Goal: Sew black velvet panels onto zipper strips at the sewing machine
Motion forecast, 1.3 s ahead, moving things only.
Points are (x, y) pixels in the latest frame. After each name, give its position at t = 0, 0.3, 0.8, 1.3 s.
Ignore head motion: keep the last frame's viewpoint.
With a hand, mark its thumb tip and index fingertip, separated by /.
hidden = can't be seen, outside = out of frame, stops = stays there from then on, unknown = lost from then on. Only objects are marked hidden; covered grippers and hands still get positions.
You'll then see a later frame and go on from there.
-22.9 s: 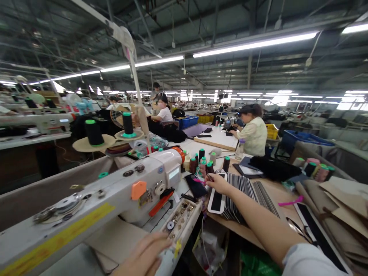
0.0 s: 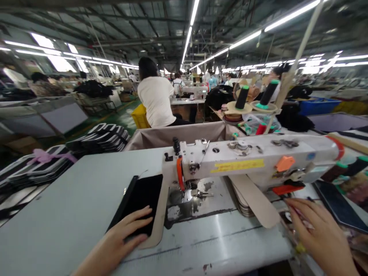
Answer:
black velvet panel with beige border: (144, 205) (146, 198) (160, 191) (153, 194)
pink thread snips: (299, 213) (279, 206) hidden hidden
left hand: (146, 231)/(154, 217) (152, 222)/(159, 213) (176, 212)/(180, 209) (176, 205)/(180, 200)
right hand: (285, 212)/(282, 201) (211, 235)/(202, 229) (193, 212)/(186, 211) (189, 228)/(175, 225)

